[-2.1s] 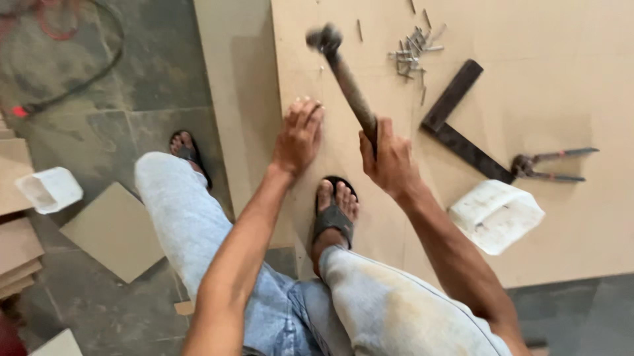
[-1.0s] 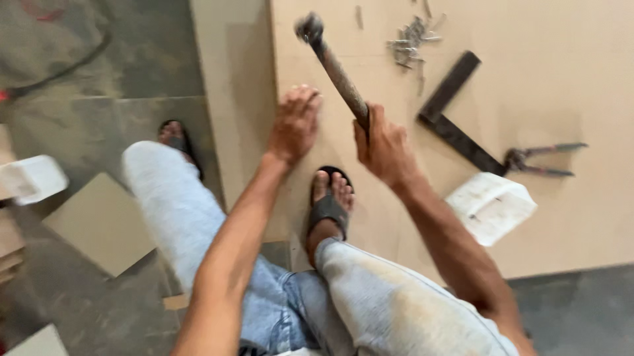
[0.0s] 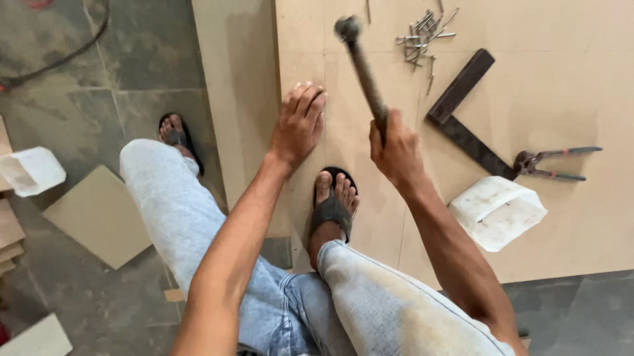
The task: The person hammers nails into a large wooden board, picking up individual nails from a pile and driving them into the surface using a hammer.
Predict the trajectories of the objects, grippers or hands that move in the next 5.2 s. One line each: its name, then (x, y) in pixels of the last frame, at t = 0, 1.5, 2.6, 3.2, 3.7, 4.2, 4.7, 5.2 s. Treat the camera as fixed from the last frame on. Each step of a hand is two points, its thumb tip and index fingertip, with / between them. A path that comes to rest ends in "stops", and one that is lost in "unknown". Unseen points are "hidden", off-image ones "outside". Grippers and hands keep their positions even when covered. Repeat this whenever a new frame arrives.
ball-peen hammer: (365, 77) (350, 87) (416, 80) (479, 81) (463, 72) (463, 175) (211, 6) (333, 7)
left hand: (319, 110)/(324, 91) (320, 111)/(325, 92) (362, 81)/(369, 70) (417, 41)/(415, 29) outside outside unknown
right hand: (372, 122)/(383, 115) (363, 121)/(375, 115) (389, 110)/(393, 109) (443, 100)/(444, 105) (427, 89)/(430, 97) (386, 189)/(396, 206) (32, 119)/(103, 133) (244, 16)/(260, 56)

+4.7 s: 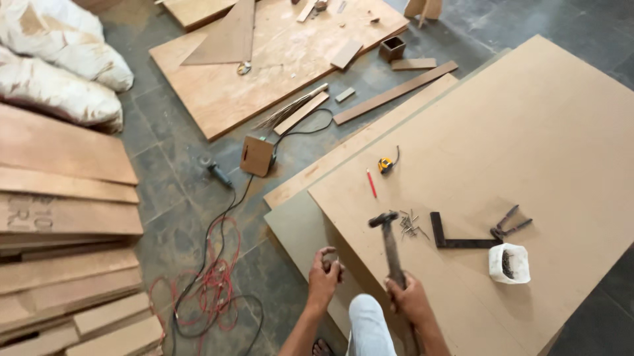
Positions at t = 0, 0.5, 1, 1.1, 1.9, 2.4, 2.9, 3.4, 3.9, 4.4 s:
ball-peen hammer: (392, 255) (396, 243) (419, 302) (417, 297) (411, 276) stops
black try square: (446, 242) (446, 242) (446, 242) (446, 242) (446, 242) (446, 242) (446, 242) (445, 217) (461, 203) (478, 194)
pile of loose nails: (409, 223) (409, 223) (409, 223) (409, 223) (408, 222) (409, 216) (424, 198) (438, 182) stops
steel nail: hidden hidden (388, 232) (392, 229) (393, 186) (430, 188) (445, 168) (444, 168) (447, 167) (435, 190)
left hand: (335, 261)/(337, 253) (362, 233)/(362, 229) (386, 233)/(390, 232) (389, 228)/(392, 225) (392, 186)/(393, 185) (429, 187)/(432, 187) (443, 167)/(445, 168) stops
right hand: (386, 281)/(388, 282) (388, 255)/(392, 259) (414, 292)/(411, 301) (407, 288)/(405, 295) (396, 220)/(414, 234) (396, 204)/(416, 216) (427, 185)/(439, 189) (443, 212)/(454, 226) (458, 196)/(467, 221) (438, 221)/(449, 234)

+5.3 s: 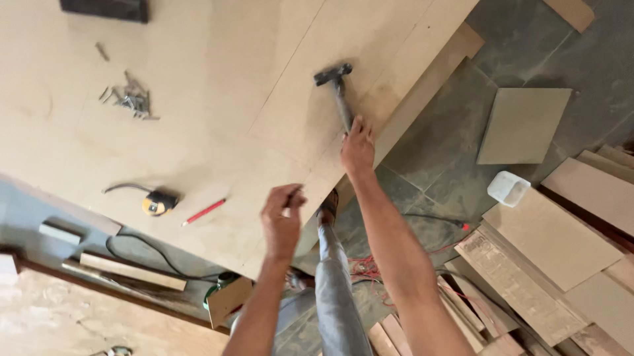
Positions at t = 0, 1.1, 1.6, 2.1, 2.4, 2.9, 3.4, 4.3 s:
ball-peen hammer: (344, 107) (310, 133) (296, 143) (284, 140) (283, 144) (280, 152) (275, 158) (260, 154)
steel nail: (300, 189) (217, 149) (252, 113) stops
left hand: (299, 198)/(301, 191) (219, 148)/(214, 143) (251, 114)/(250, 110) stops
right hand: (344, 137)/(360, 118) (302, 146)/(323, 128) (289, 153)/(299, 146) (281, 150)/(281, 142) (281, 150)/(281, 142) (274, 171)/(280, 171) (271, 188)/(282, 182) (263, 186)/(273, 178)

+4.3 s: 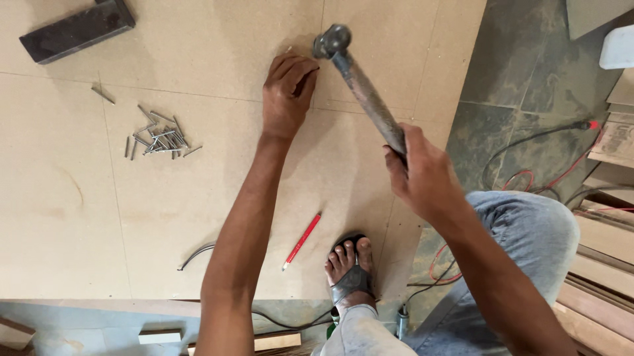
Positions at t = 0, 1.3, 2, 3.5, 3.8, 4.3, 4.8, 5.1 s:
ball-peen hammer: (368, 99) (363, 107) (385, 100) (373, 101) (352, 110) (400, 116) (347, 115) (352, 103)
steel nail: hidden hidden hidden hidden (199, 148) (274, 122) (279, 121) (290, 107)
left hand: (314, 72)/(313, 65) (314, 72)/(312, 64) (304, 78)/(303, 70) (187, 155)/(179, 158) (205, 148)/(199, 150) (274, 127)/(269, 115) (274, 126)/(274, 117) (287, 113)/(286, 104)
right hand: (387, 149)/(397, 129) (376, 150)/(386, 135) (394, 159)/(407, 138) (386, 159)/(396, 145) (372, 155)/(382, 135) (385, 157)/(397, 143) (368, 155)/(377, 137) (373, 140)/(383, 125)

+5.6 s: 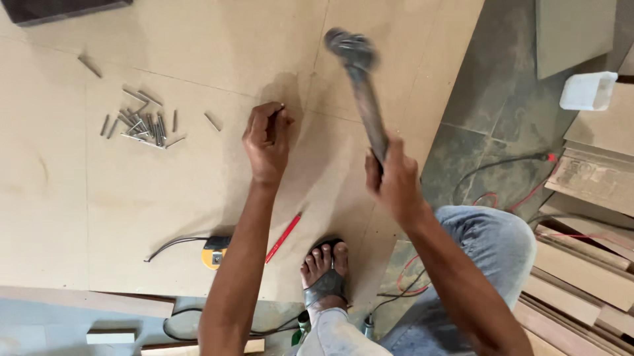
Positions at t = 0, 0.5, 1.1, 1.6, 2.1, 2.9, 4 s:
ball-peen hammer: (368, 107) (350, 117) (395, 136) (384, 78) (402, 22) outside outside
steel nail: (281, 107) (288, 112) (288, 111) (302, 68) hidden hidden outside
left hand: (284, 117)/(283, 112) (287, 118)/(287, 113) (286, 117)/(285, 112) (306, 75)/(301, 68) outside outside outside
right hand: (376, 162)/(388, 144) (364, 157)/(374, 145) (374, 168)/(386, 158) (368, 105)/(371, 109) (389, 26)/(387, 51) outside outside

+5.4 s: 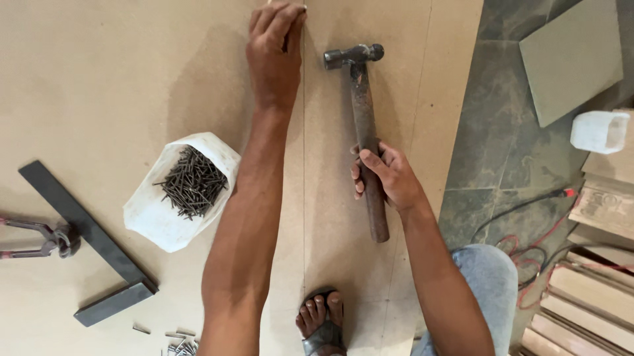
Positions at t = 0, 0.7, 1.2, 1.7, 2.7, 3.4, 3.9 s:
ball-peen hammer: (366, 136) (377, 91) (375, 95) (378, 92) (380, 86) (387, 63) (368, 35)
steel nail: (304, 9) outside outside outside outside stops
left hand: (303, 15)/(301, 8) (298, 3)/outside outside (298, 1)/outside outside (305, 6)/outside (307, 8)/(303, 0)
right hand: (363, 149)/(358, 153) (395, 64)/(375, 110) (392, 69)/(372, 115) (395, 63)/(374, 111) (395, 61)/(375, 110) (386, 109)/(397, 93) (383, 103)/(401, 75)

